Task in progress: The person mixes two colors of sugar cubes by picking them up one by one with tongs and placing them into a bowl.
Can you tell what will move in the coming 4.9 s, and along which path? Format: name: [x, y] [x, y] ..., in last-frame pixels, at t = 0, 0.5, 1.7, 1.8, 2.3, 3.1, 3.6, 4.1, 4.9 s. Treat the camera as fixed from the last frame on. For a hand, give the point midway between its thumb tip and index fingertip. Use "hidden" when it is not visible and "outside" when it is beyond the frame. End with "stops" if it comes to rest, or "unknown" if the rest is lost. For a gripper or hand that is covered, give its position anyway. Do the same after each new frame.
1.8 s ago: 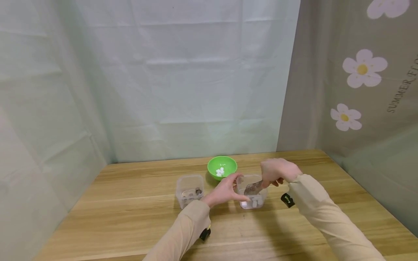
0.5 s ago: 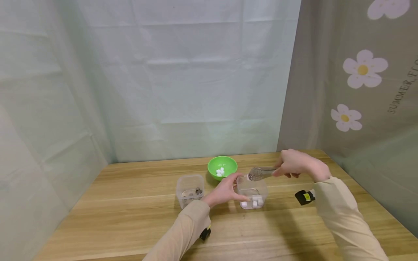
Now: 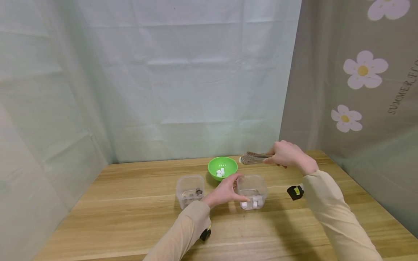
metal tongs with slotted tips: [257, 157] [246, 158] [261, 165] [261, 165] [258, 182] [256, 185] [257, 189] [257, 186] [265, 174]
white sugar cube: [240, 159] [231, 162] hidden hidden hidden hidden hidden hidden hidden
white sugar cube: [244, 205] [244, 205] [244, 205] [244, 205] [244, 205] [244, 205] hidden hidden [250, 178]
right hand: [259, 164] [245, 163] [264, 167] [265, 168] [261, 181] [258, 186] [259, 188] [261, 186] [271, 178]

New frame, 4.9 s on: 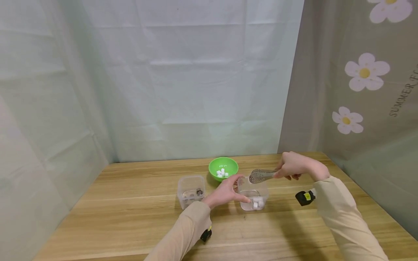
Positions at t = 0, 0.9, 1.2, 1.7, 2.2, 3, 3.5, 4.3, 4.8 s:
metal tongs with slotted tips: [265, 175] [250, 162] [246, 163] [250, 162] [264, 175] [260, 185] [261, 190] stops
white sugar cube: [250, 179] [234, 164] [231, 166] hidden hidden hidden hidden hidden hidden
right hand: [272, 179] [250, 167] [244, 167] [248, 167] [269, 177] [263, 181] [263, 185] stops

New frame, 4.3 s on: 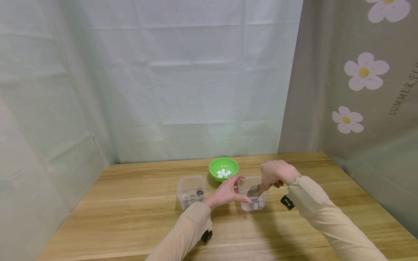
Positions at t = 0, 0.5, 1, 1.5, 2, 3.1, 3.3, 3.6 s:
metal tongs with slotted tips: [259, 188] [259, 188] [260, 182] [263, 181] [263, 168] [246, 164] [246, 162] [254, 159]
white sugar cube: hidden hidden hidden [247, 185] [246, 169] hidden hidden hidden
right hand: [261, 187] [262, 186] [263, 186] [268, 186] [268, 174] [243, 169] [246, 167] [254, 165]

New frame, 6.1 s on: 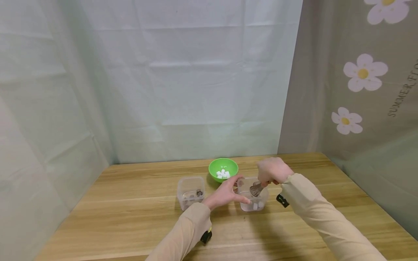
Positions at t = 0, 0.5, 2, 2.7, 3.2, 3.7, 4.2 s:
metal tongs with slotted tips: [259, 186] [259, 185] [264, 165] [245, 161] [244, 162] [252, 160] [265, 169]
white sugar cube: hidden hidden [247, 168] [231, 165] [231, 170] hidden hidden
right hand: [260, 182] [260, 180] [270, 171] [245, 165] [242, 166] [255, 165] [269, 171]

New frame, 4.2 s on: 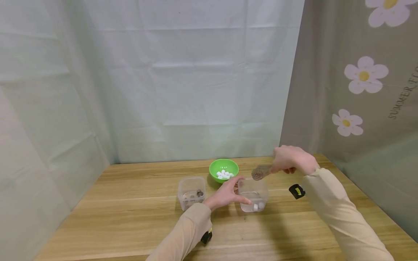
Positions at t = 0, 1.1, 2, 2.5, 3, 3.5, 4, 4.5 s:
metal tongs with slotted tips: [265, 170] [261, 191] [258, 187] [259, 185] [264, 183] [264, 171] [253, 162] [246, 163]
white sugar cube: [255, 207] [255, 207] hidden hidden hidden [248, 176] [238, 166] [231, 167]
right hand: [270, 172] [261, 189] [259, 186] [263, 186] [265, 187] [268, 176] [252, 166] [245, 167]

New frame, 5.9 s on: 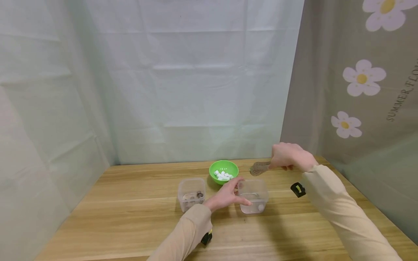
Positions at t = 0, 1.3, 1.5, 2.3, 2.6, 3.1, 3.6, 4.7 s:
metal tongs with slotted tips: [264, 167] [263, 192] [262, 192] [260, 192] [261, 192] [262, 193] [258, 189] [265, 176]
white sugar cube: [261, 208] [261, 208] [261, 208] [261, 208] [261, 208] [257, 208] hidden [249, 181]
right hand: [268, 168] [260, 189] [259, 190] [259, 191] [261, 190] [262, 192] [260, 189] [271, 182]

